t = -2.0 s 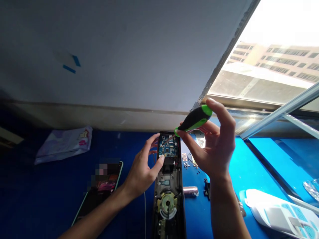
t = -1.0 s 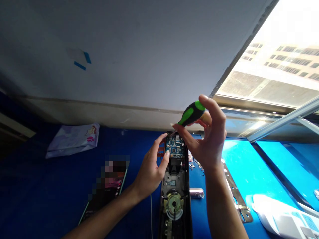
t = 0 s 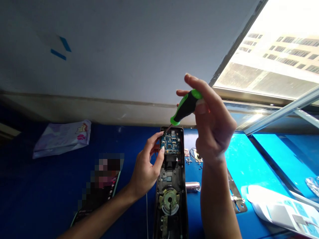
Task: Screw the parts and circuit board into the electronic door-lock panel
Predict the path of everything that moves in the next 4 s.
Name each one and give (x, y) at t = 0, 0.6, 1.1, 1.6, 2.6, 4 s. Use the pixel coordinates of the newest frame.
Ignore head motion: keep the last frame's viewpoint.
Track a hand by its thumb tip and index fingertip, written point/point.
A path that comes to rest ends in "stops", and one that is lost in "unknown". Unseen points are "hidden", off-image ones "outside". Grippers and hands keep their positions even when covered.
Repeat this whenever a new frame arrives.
green and black screwdriver: (184, 109) (189, 113) (189, 115) (189, 110) (190, 116) (234, 120)
right hand: (196, 106)/(184, 82) (189, 111)/(196, 90) (186, 112)/(189, 86) (201, 108)/(192, 84) (184, 117)/(188, 97) (224, 126)/(259, 96)

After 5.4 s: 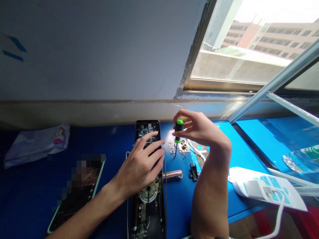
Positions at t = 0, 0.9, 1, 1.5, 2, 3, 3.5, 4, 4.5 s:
green and black screwdriver: (178, 132) (193, 117) (193, 117) (195, 116) (186, 117) (186, 121) (173, 119) (173, 116) (164, 117)
left hand: (161, 156)/(167, 153) (162, 159)/(166, 158) (161, 157)/(166, 156) (160, 155)/(160, 156) (159, 154)/(153, 161) (158, 152)/(153, 160) (158, 152)/(156, 149) (153, 153)/(154, 143) (153, 149)/(153, 142)
right hand: (173, 135)/(175, 127) (191, 112)/(203, 95) (191, 113)/(203, 95) (193, 110)/(205, 92) (183, 115)/(195, 94) (179, 118)/(194, 96) (169, 128)/(177, 92) (172, 127)/(174, 94) (165, 126)/(162, 95)

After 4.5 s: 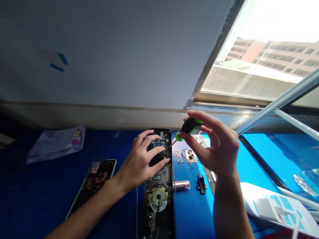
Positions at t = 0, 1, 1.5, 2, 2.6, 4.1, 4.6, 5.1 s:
green and black screwdriver: (186, 129) (186, 129) (187, 126) (186, 128) (188, 133) (186, 134) (186, 143) (194, 132)
right hand: (184, 136)/(190, 112) (181, 129)/(187, 112) (199, 125)/(189, 107) (194, 127)/(188, 109) (185, 134)/(192, 118) (185, 143)/(183, 118) (183, 152)/(178, 139) (187, 141)/(192, 122)

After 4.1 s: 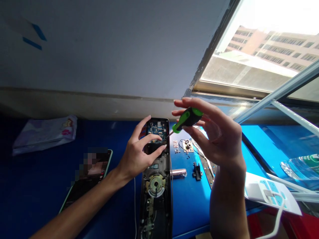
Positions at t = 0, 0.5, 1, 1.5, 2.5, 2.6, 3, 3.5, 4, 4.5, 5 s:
green and black screwdriver: (185, 119) (186, 130) (194, 118) (209, 122) (193, 130) (195, 129) (213, 118) (212, 116) (205, 117) (197, 119) (194, 112)
left hand: (162, 144)/(161, 140) (163, 146)/(161, 142) (164, 147)/(163, 140) (164, 145)/(166, 139) (172, 152)/(174, 147) (172, 154)/(175, 149) (174, 159)/(175, 150) (170, 152)/(172, 151) (169, 152)/(166, 152) (167, 154)/(165, 155) (164, 145)/(164, 145)
right hand: (184, 130)/(183, 100) (182, 139)/(177, 124) (186, 128)/(192, 108) (199, 130)/(208, 111) (188, 136)/(188, 126) (189, 133)/(190, 123) (204, 118)/(214, 99) (205, 112)/(219, 96) (196, 120)/(212, 95) (186, 131)/(205, 93) (182, 132)/(209, 85)

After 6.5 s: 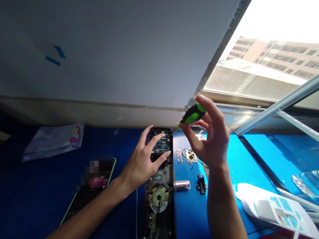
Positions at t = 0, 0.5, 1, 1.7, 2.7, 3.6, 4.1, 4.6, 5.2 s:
green and black screwdriver: (190, 116) (188, 118) (187, 119) (188, 118) (187, 120) (189, 120) (188, 120) (191, 119) (198, 120)
left hand: (166, 151)/(164, 135) (166, 151)/(164, 135) (166, 151)/(164, 136) (168, 149)/(165, 135) (170, 147)/(168, 137) (168, 145)/(167, 137) (169, 145)/(168, 138) (166, 145)/(166, 137) (165, 147)/(166, 138)
right hand: (184, 128)/(200, 98) (182, 128)/(196, 100) (181, 129)/(193, 102) (183, 129)/(195, 101) (184, 129)/(192, 104) (185, 128)/(195, 102) (185, 128)/(196, 103) (184, 129)/(196, 101) (185, 132)/(212, 102)

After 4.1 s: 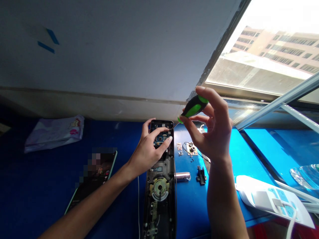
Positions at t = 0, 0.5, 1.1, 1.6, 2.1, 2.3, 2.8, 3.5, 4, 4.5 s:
green and black screwdriver: (191, 110) (193, 109) (201, 109) (208, 110) (212, 109) (212, 108) (211, 109) (208, 110) (208, 109) (201, 105)
left hand: (169, 138)/(168, 131) (166, 138)/(167, 130) (166, 140)/(167, 131) (166, 136)/(167, 134) (163, 135)/(163, 136) (164, 136)/(164, 136) (168, 140)/(164, 142) (166, 139)/(166, 135) (168, 139)/(171, 135) (168, 138)/(170, 133)
right hand: (187, 119)/(200, 89) (186, 120)/(200, 89) (187, 123)/(217, 88) (192, 122)/(229, 85) (201, 119)/(239, 85) (200, 118)/(239, 85) (197, 123)/(235, 84) (196, 121)/(229, 86) (195, 119)/(229, 85) (191, 122)/(224, 75)

